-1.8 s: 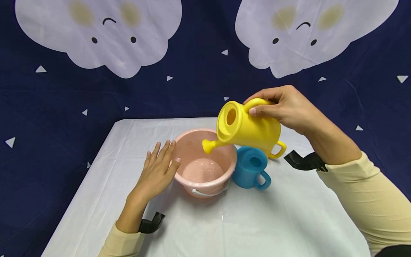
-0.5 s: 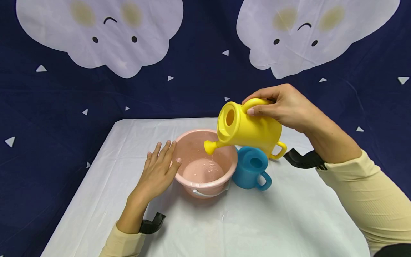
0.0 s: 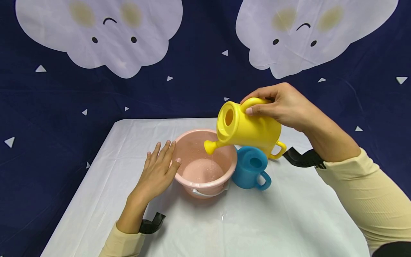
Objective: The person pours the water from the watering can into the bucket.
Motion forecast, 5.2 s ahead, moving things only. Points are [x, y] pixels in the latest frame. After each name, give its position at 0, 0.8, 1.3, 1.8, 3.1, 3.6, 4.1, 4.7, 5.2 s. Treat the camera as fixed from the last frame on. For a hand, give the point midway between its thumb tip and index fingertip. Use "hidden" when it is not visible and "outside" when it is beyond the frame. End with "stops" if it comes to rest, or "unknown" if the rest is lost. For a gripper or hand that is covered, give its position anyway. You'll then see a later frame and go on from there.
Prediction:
yellow watering can: [250, 128] [250, 129] [251, 129] [251, 129] [255, 130] [256, 130] [257, 132] [260, 134] [262, 138]
right hand: [243, 108] [243, 109] [242, 109] [243, 109] [259, 110] [263, 111] [268, 113] [275, 118] [284, 121]

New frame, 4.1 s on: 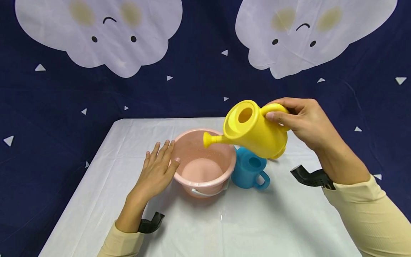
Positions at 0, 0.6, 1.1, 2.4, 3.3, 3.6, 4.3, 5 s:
yellow watering can: [256, 131] [259, 134] [261, 137] [262, 147] [260, 162] [260, 168] [259, 178] [256, 189]
right hand: [267, 113] [273, 118] [282, 121] [290, 137] [289, 156] [288, 163] [287, 176] [282, 188]

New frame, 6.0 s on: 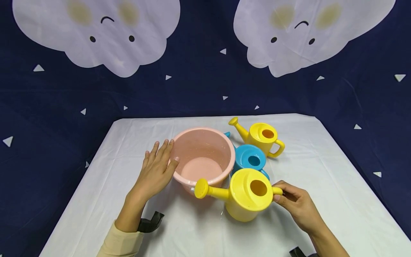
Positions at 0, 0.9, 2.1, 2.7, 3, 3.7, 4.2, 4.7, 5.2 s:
yellow watering can: [248, 195] [244, 202] [239, 207] stops
right hand: [272, 194] [266, 200] [260, 206] [260, 207] [259, 207] [265, 195] [270, 188] [275, 183] [271, 179]

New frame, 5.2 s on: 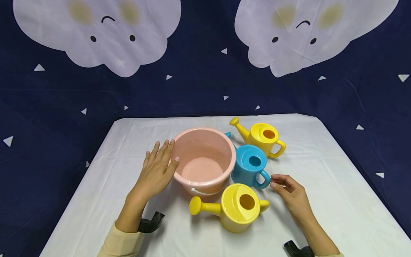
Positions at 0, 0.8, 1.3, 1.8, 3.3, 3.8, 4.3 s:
blue watering can: [249, 166] [249, 166] [249, 166] [252, 168] [268, 172] [273, 172] [277, 170]
right hand: [272, 180] [261, 179] [260, 180] [266, 180] [288, 175] [294, 173] [299, 170]

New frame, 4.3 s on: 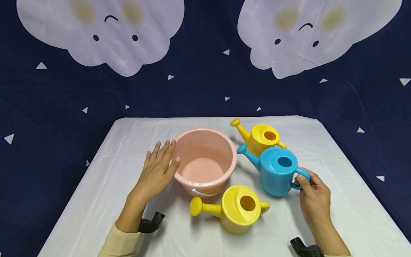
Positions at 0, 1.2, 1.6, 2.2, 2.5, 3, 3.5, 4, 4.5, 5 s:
blue watering can: [277, 171] [284, 161] [281, 158] [278, 154] [275, 152] [269, 149] [265, 148] [263, 145] [262, 143] [261, 140]
right hand: [300, 172] [309, 159] [308, 155] [305, 150] [300, 146] [292, 142] [287, 138] [281, 133] [279, 128] [274, 122]

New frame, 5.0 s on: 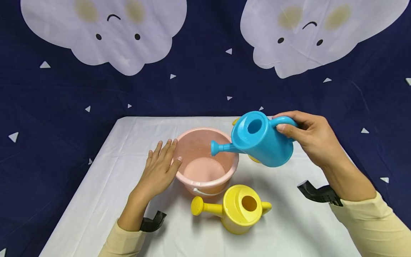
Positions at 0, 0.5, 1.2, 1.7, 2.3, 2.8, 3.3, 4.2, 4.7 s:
blue watering can: [263, 140] [263, 138] [263, 135] [262, 135] [262, 135] [261, 133] [260, 132] [257, 131] [256, 129]
right hand: [277, 122] [275, 120] [274, 117] [273, 115] [271, 115] [270, 113] [268, 111] [262, 109] [259, 108]

